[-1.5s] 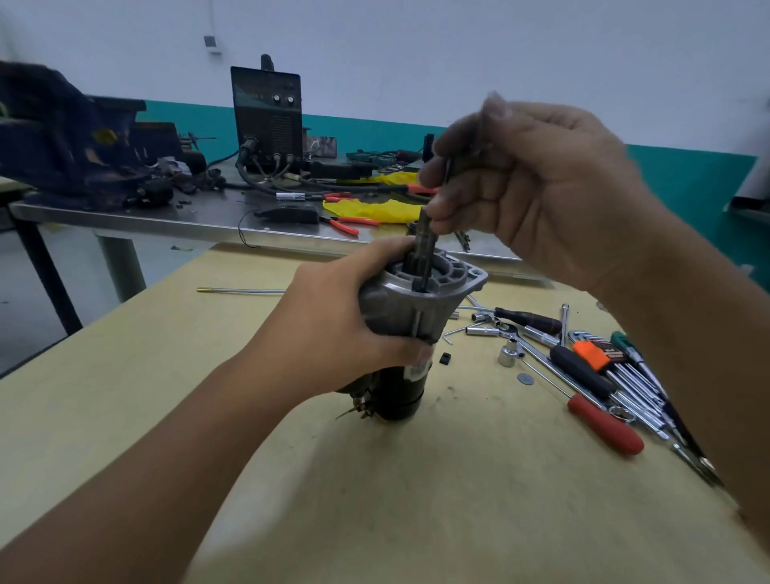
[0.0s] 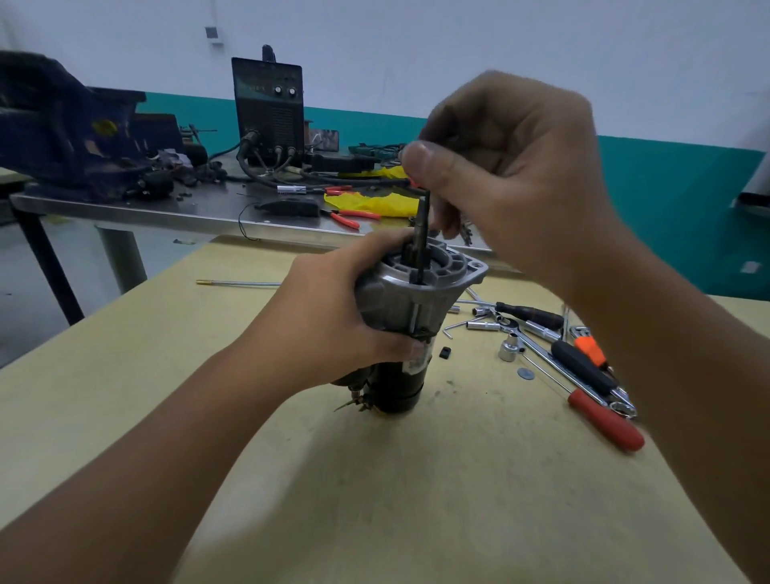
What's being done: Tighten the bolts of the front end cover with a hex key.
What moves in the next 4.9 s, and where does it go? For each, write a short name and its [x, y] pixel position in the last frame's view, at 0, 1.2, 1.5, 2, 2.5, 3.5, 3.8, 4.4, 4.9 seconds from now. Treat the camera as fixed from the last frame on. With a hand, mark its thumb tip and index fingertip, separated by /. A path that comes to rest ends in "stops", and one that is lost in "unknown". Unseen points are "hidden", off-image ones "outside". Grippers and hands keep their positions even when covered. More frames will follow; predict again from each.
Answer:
black L-shaped hex key: [426, 202] [455, 207] [452, 207] [448, 212] [457, 201] [446, 200] [452, 199] stops
right hand: [417, 151]/[427, 148] [432, 134]/[414, 159] [420, 132]/[403, 158] [426, 125]/[401, 135] [452, 127]/[399, 115] [430, 189]/[443, 198] [431, 192]/[444, 198] [436, 188]/[444, 194] [435, 185]/[446, 193]

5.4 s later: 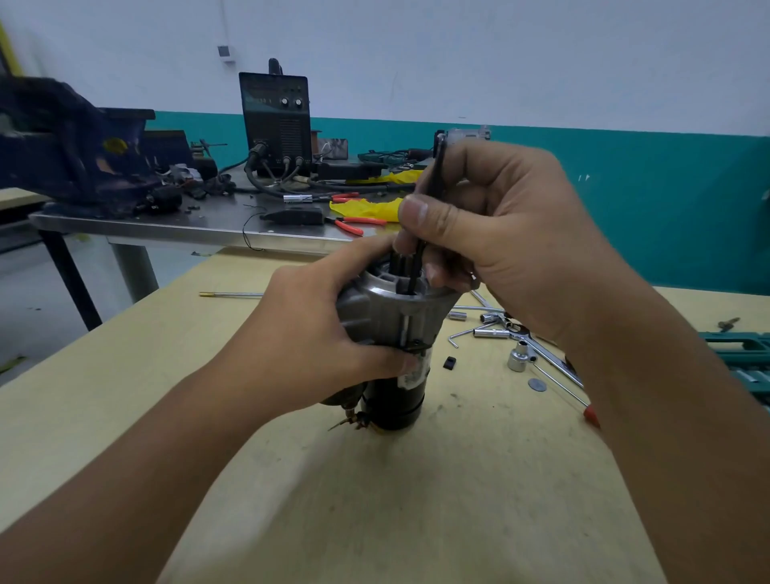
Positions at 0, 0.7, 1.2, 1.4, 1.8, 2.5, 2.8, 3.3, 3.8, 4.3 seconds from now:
black L-shaped hex key: [427, 199] [415, 200] [411, 199] [433, 203] [451, 212] [432, 204] [406, 205] [412, 203] [437, 210] [432, 210]
right hand: [404, 209]/[417, 211] [383, 216]/[406, 215] [392, 217]/[390, 116] [416, 197]/[422, 163] [457, 136]/[463, 182] [423, 122]/[392, 153] [398, 119]/[442, 149] [449, 117]/[398, 148] [404, 123]/[404, 131] [431, 128]/[401, 148]

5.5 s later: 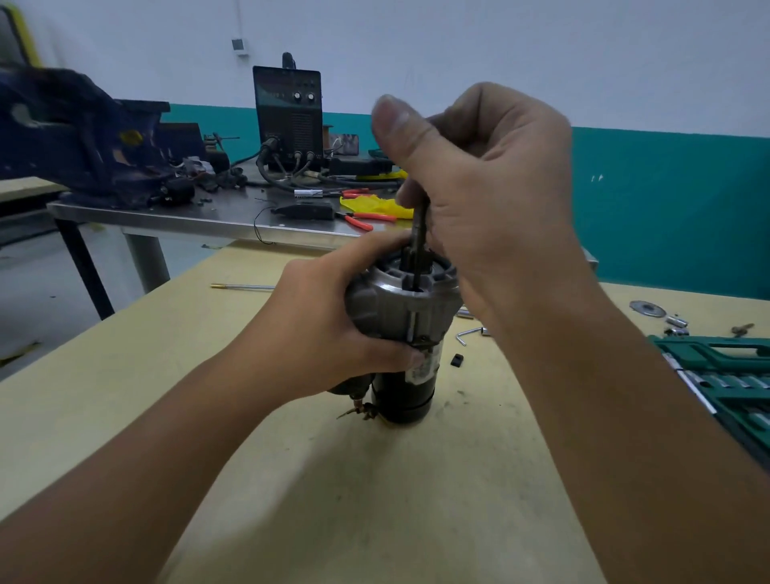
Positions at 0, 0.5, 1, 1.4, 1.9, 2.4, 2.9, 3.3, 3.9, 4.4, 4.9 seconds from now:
starter motor with silver end cover: [402, 334] [405, 333] [403, 330] [385, 351] [408, 349] [403, 349] [407, 358] [405, 358] [404, 356] [410, 363] [408, 360]
black L-shaped hex key: [422, 211] [431, 206] [457, 180] [476, 203] [491, 194] [507, 183] [457, 214] [456, 219] [449, 218] [441, 229] [424, 217]
left hand: [421, 375]/[438, 241] [422, 375]/[437, 235] [416, 367]/[425, 237] [365, 353]/[388, 261] [437, 346]/[423, 281] [423, 352]/[441, 257] [433, 361]/[461, 262] [435, 359]/[458, 266] [428, 353]/[451, 265] [454, 389]/[438, 250] [454, 369]/[395, 226]
right hand: [381, 117]/[422, 160] [401, 118]/[421, 152] [482, 99]/[461, 109] [479, 131]/[463, 152] [519, 136]/[492, 173] [513, 90]/[495, 114] [460, 115]/[442, 160] [457, 120]/[440, 162] [449, 124]/[432, 164] [418, 156]/[439, 187] [404, 204]/[404, 207]

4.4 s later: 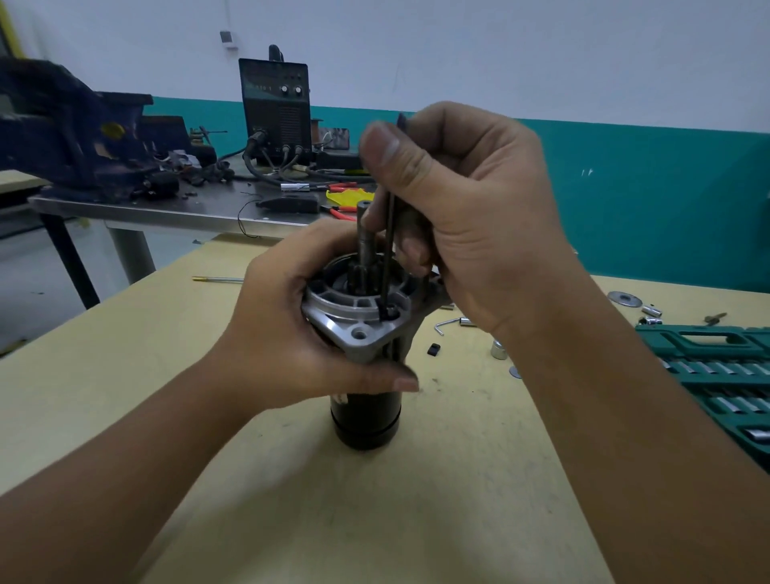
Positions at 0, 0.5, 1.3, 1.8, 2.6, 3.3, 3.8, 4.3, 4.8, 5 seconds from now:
black L-shaped hex key: [391, 214] [376, 203] [394, 181] [388, 191] [387, 186] [393, 185] [383, 187] [378, 188] [376, 185] [381, 193]
left hand: [409, 371]/[396, 237] [413, 352]/[355, 214] [425, 345]/[378, 276] [383, 337]/[367, 283] [385, 334]/[371, 276] [388, 333]/[368, 279] [391, 332]/[366, 283] [387, 332]/[359, 273] [378, 324]/[360, 280] [386, 337]/[363, 281]
right hand: [367, 143]/[386, 173] [355, 191]/[356, 194] [361, 171]/[382, 185] [356, 173]/[370, 181] [355, 176]/[368, 185] [361, 173]/[383, 185] [346, 201]/[374, 196] [340, 229]/[373, 215] [348, 218]/[354, 87] [378, 121]/[360, 99]

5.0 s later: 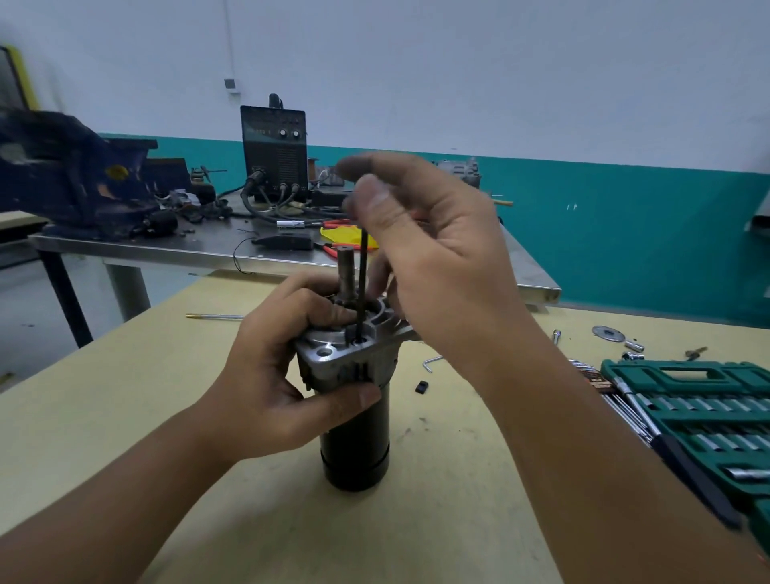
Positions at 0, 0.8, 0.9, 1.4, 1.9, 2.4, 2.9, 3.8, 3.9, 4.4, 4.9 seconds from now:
black L-shaped hex key: [363, 250] [350, 243] [352, 243] [394, 251] [369, 253] [346, 253] [346, 252] [370, 252] [388, 257] stops
right hand: [359, 190]/[344, 170] [400, 175]/[336, 180] [396, 169]/[337, 175] [349, 182]/[402, 191] [346, 163]/[335, 184] [326, 165]/[364, 184] [328, 177]/[330, 201] [342, 177]/[360, 206] [345, 179]/[390, 216] [367, 147]/[343, 194] [370, 145]/[371, 194]

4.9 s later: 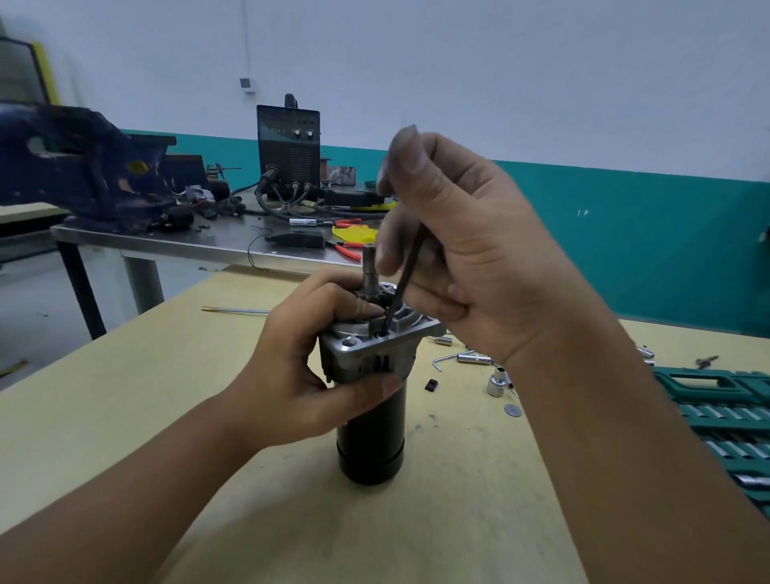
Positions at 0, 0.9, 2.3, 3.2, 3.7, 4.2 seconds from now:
black L-shaped hex key: [415, 247] [375, 250] [394, 247] [374, 255] [376, 251] [368, 254]
right hand: [401, 145]/[399, 191] [354, 184]/[402, 180] [393, 171]/[346, 175] [361, 190]/[335, 201] [358, 180]/[381, 190] [359, 201]/[345, 174]

